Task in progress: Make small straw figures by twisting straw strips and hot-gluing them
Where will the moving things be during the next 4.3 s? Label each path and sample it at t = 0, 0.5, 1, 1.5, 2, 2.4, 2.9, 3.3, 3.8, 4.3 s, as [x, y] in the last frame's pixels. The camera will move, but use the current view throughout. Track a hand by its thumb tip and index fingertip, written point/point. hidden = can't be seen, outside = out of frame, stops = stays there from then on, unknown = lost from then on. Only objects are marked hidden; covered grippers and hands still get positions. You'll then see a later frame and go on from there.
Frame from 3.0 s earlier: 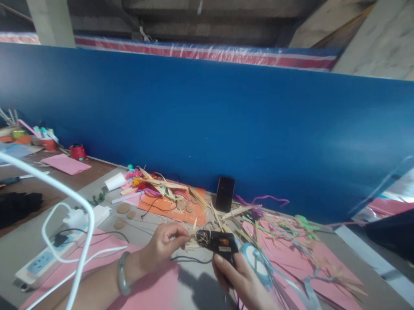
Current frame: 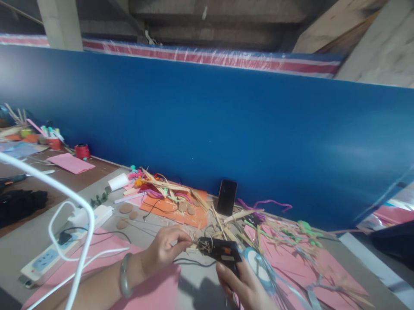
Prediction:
black hot glue gun: [223, 251] [248, 236] [221, 239] [223, 236] [225, 245] stops
small twisted straw figure: [195, 242] [191, 232] [191, 227] [196, 233] [200, 259] stops
left hand: [191, 241]/[191, 246] [188, 232]/[186, 237] [187, 231]/[185, 235] [194, 239]/[189, 245] [201, 260]/[197, 267] [200, 260]/[195, 268] [203, 262]/[196, 266] [202, 261]/[197, 267] [201, 261]/[196, 265] [200, 258]/[195, 265]
right hand: [219, 258]/[222, 274] [233, 239]/[234, 255] [231, 252]/[228, 235] [216, 254]/[216, 247] [204, 261]/[204, 263] [205, 258]/[204, 265] [207, 258]/[205, 266] [207, 258]/[204, 265] [206, 257]/[203, 265] [205, 255]/[203, 265]

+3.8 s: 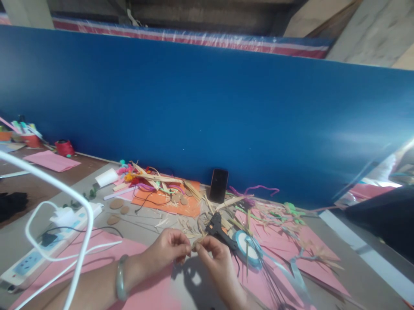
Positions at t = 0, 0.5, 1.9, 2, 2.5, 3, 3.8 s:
small twisted straw figure: [193, 247] [193, 246] [188, 229] [188, 229] [187, 225] [185, 223] [183, 218]
left hand: [194, 247]/[189, 252] [193, 244]/[189, 251] [187, 233]/[181, 236] [186, 233]/[181, 235] [186, 230]/[179, 234] [186, 227]/[179, 233] [182, 220]/[179, 227]

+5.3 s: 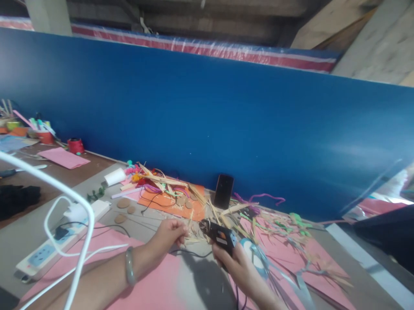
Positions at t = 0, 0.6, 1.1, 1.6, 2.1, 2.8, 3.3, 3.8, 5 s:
small twisted straw figure: [190, 227] [199, 240] [200, 246] [201, 246] [201, 246] [192, 231] stops
left hand: [189, 227]/[186, 234] [198, 243]/[192, 249] [201, 249]/[193, 254] [201, 250]/[194, 255] [201, 250]/[194, 255] [192, 233]/[186, 237] [190, 229]/[185, 233] stops
right hand: [213, 242]/[213, 252] [204, 241]/[206, 239] [205, 240]/[211, 246] [207, 239]/[213, 246] [207, 239]/[213, 246] [213, 235]/[211, 248] [206, 241]/[206, 261] [204, 242]/[207, 266] [203, 243]/[209, 268]

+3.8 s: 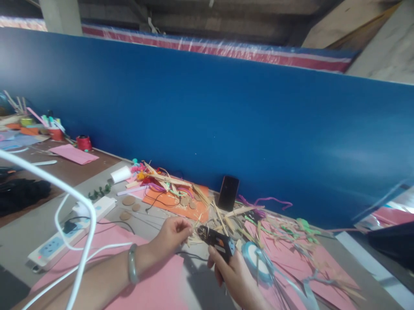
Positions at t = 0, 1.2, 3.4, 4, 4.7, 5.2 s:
black hot glue gun: [219, 242] [219, 243] [221, 242] [227, 233] [228, 239] [228, 239]
right hand: [209, 244]/[211, 268] [208, 245]/[213, 270] [210, 243]/[215, 266] [236, 245]/[232, 233] [207, 273]/[203, 279] [212, 275]/[205, 277]

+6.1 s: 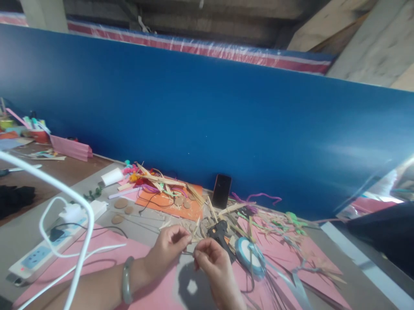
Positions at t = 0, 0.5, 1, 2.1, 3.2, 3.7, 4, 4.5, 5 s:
small twisted straw figure: [195, 231] [193, 230] [194, 232] [196, 235] [195, 239] [196, 240] [195, 240] [194, 234] [199, 242]
left hand: [191, 235]/[188, 244] [190, 234]/[188, 241] [191, 235]/[189, 242] [193, 238]/[191, 244] [193, 243]/[193, 249] [196, 245]/[193, 251] [196, 247]/[194, 252] [195, 240]/[191, 246] [198, 250]/[194, 257]
right hand: [194, 251]/[198, 252] [201, 239]/[201, 245] [193, 243]/[194, 253] unknown

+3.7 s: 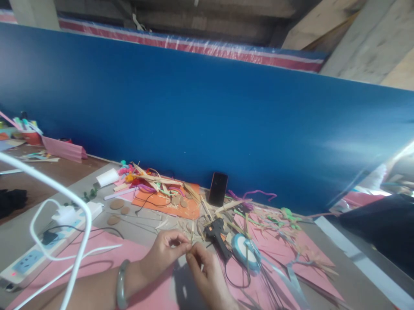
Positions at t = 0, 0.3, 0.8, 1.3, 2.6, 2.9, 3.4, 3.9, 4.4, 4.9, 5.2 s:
small twisted straw figure: [192, 238] [191, 238] [190, 232] [195, 240] [196, 245] stops
left hand: [192, 243]/[190, 249] [192, 245]/[190, 250] [191, 238]/[187, 244] [194, 248]/[191, 255] [194, 252]/[189, 257] [194, 251]/[188, 256] [194, 251]/[189, 257] [195, 249]/[189, 258] stops

